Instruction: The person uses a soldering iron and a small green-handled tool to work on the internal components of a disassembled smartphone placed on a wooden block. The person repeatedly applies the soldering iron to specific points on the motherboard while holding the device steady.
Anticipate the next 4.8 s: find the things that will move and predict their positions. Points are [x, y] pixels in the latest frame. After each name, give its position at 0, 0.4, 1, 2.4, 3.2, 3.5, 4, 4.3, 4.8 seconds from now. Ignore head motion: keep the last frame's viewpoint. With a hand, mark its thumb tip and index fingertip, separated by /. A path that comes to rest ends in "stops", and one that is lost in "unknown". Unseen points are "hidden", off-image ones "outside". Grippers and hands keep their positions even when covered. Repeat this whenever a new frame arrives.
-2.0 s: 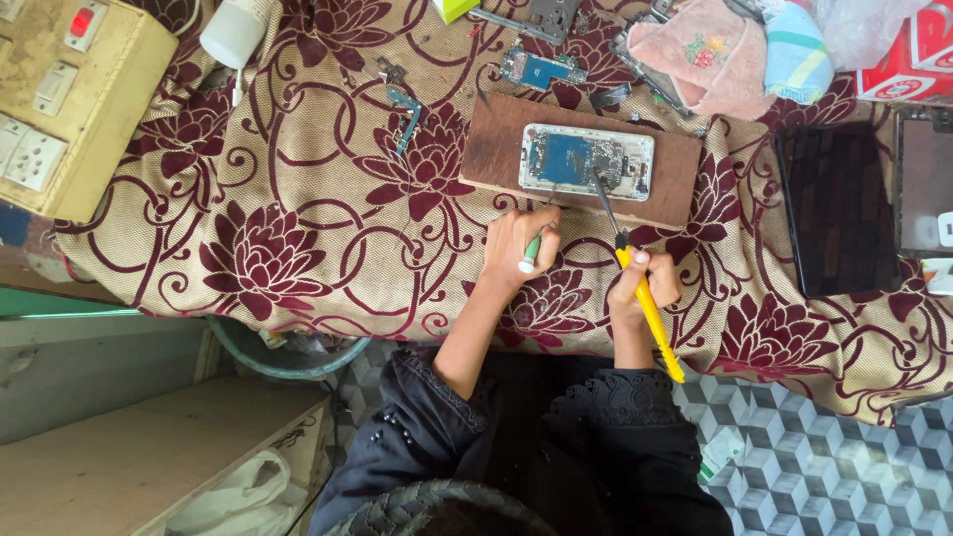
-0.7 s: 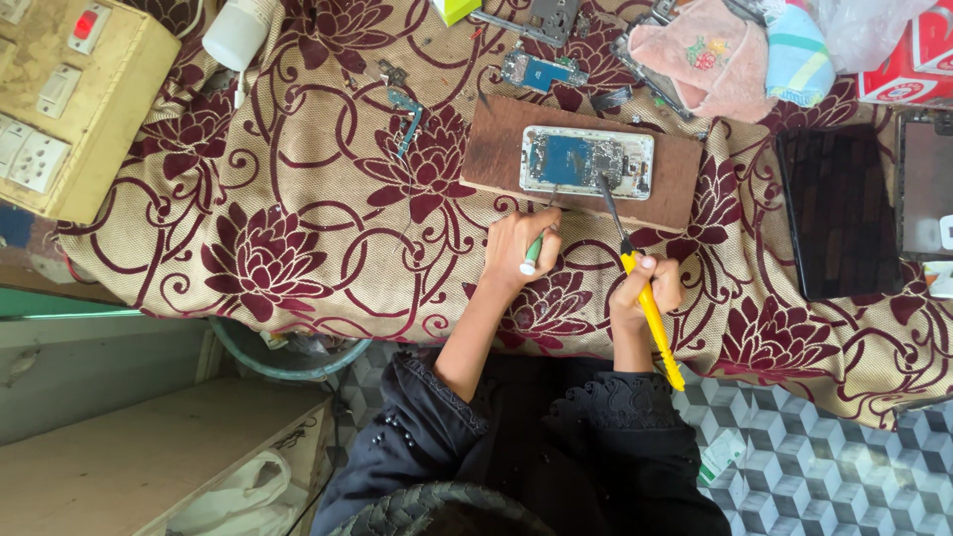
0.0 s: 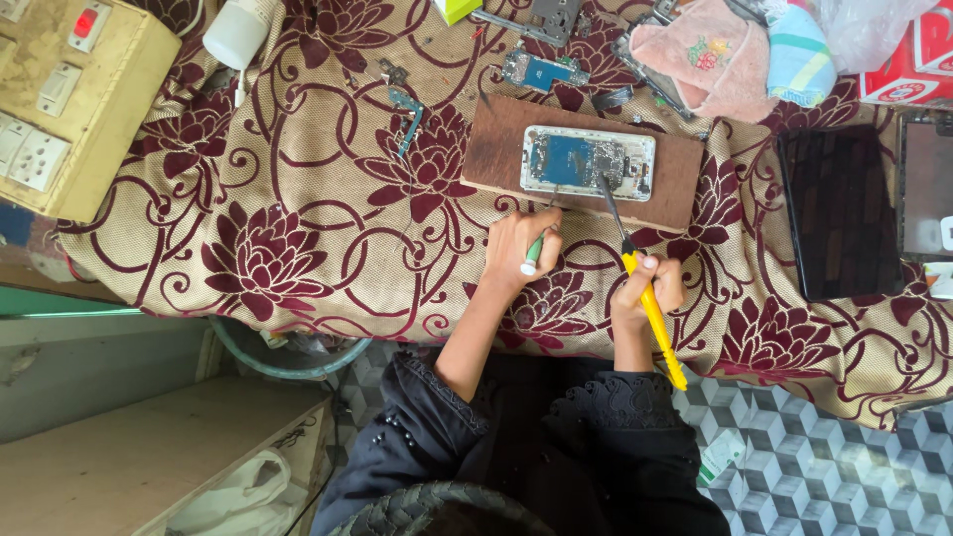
yellow soldering iron: [642, 286] [641, 283] [642, 291] [641, 290] [639, 290] [638, 290] [653, 281] [661, 279] [670, 274]
left hand: [550, 230]/[551, 231] [549, 231]/[550, 234] [551, 230]/[551, 234] [549, 231]/[551, 232] [550, 231]/[551, 233] [548, 231]/[549, 234] [548, 235]/[549, 237] [540, 229]/[542, 235] [542, 211]/[537, 237]
right hand: [650, 255]/[644, 269] [647, 255]/[641, 270] [649, 263]/[642, 278] [650, 263]/[640, 278] [649, 264]/[641, 277] [647, 264]/[638, 278] [668, 262]/[656, 270] [674, 259]/[666, 258] [684, 251]/[667, 259]

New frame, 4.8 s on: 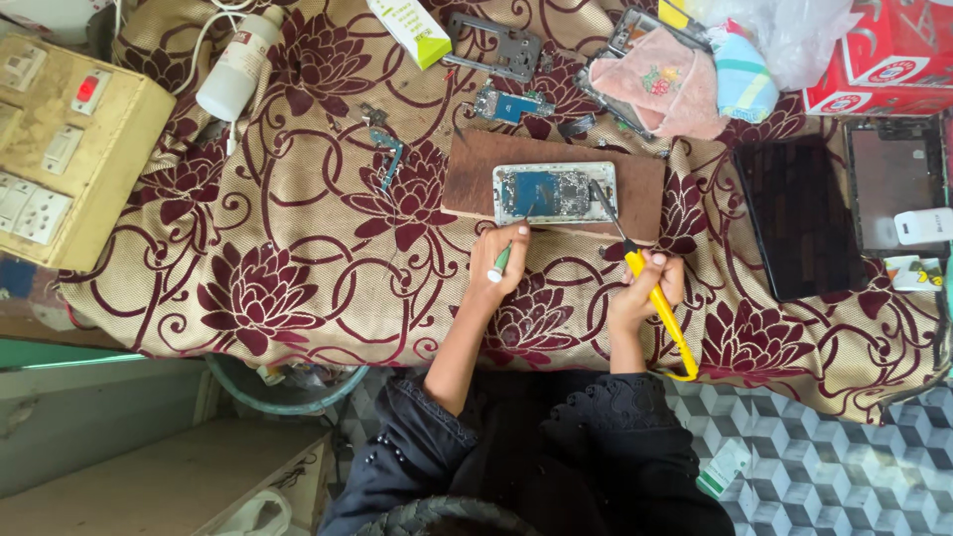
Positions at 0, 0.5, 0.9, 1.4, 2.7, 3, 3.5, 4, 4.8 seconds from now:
yellow soldering iron: [648, 280] [647, 283] [643, 281] [638, 280] [631, 279] [623, 280] stops
small green-handled screwdriver: [506, 250] [509, 249] [508, 248] [508, 247] [508, 247] [518, 256] [614, 321] [626, 329] [617, 339]
left hand: [522, 226]/[521, 251] [526, 224]/[523, 245] [527, 223]/[521, 243] [527, 225]/[522, 243] [526, 224]/[521, 246] [537, 229]/[530, 252] [626, 330]/[634, 325] stops
right hand: [658, 257]/[644, 266] [657, 256]/[641, 267] [652, 254]/[640, 268] [642, 254]/[633, 266] [636, 252]/[629, 265] [625, 252]/[621, 268] [624, 251]/[626, 279] [622, 253]/[623, 281] [598, 291]/[622, 277]

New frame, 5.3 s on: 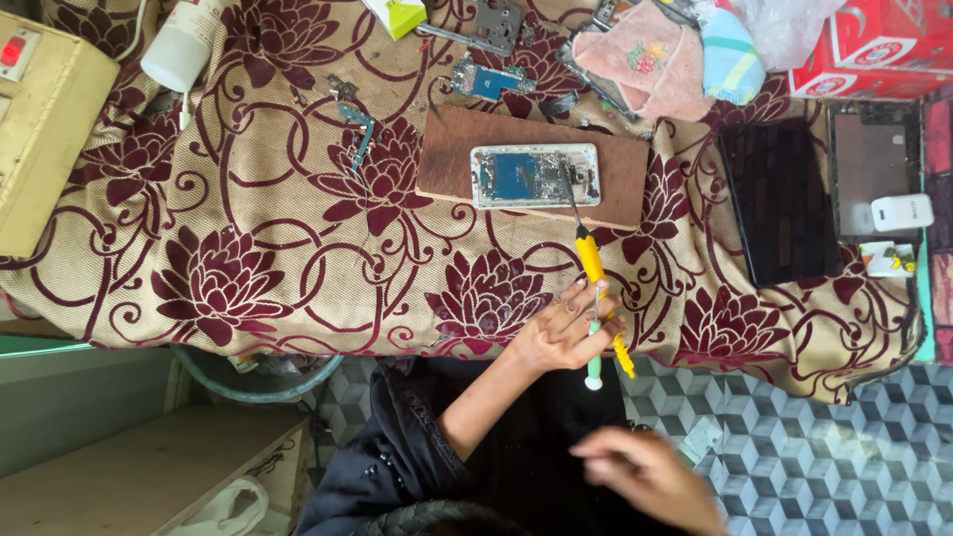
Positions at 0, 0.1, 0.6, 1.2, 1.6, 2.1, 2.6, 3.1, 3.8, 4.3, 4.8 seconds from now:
small green-handled screwdriver: [596, 337] [589, 334] [585, 337] [585, 335] [586, 335] [584, 334] [583, 335] [585, 337] [586, 335] [587, 334] [510, 250]
left hand: [613, 323]/[610, 322] [612, 317]/[603, 322] [614, 316]/[594, 321] [615, 315]/[591, 322] [615, 316]/[592, 323] [614, 316]/[589, 325] [614, 318]/[590, 326] [610, 324]/[593, 323] [609, 318]/[597, 318] [610, 317]/[608, 311] [527, 220]/[514, 211]
right hand: [594, 463]/[584, 447] [727, 409]/[727, 407] [744, 258]/[779, 246] [748, 252]/[780, 244] [745, 252]/[845, 250] [742, 256]/[873, 230] [744, 251]/[872, 228] [598, 284]/[583, 251] [565, 336]/[578, 314] [586, 247]/[593, 252] [595, 247]/[600, 260]

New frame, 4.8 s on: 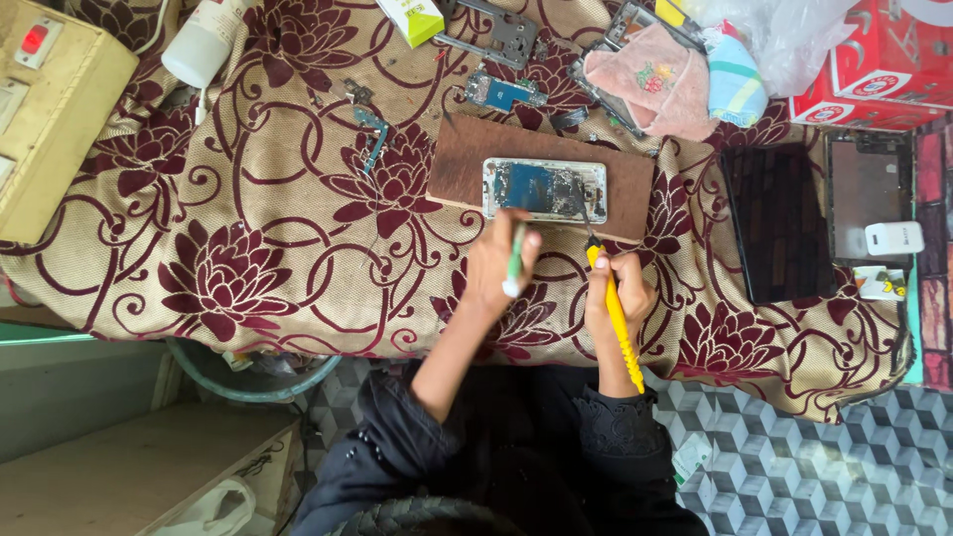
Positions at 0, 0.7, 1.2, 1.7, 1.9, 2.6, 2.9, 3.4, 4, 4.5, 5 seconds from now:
small green-handled screwdriver: [517, 256] [505, 245] [504, 244] [504, 244] [502, 242] [506, 244] stops
left hand: [536, 228]/[522, 219] [513, 223]/[514, 221] [513, 223]/[516, 216] [513, 222]/[515, 219] [512, 220]/[515, 218] [515, 221]/[517, 219] stops
right hand: [601, 258]/[605, 271] [599, 263]/[603, 250] stops

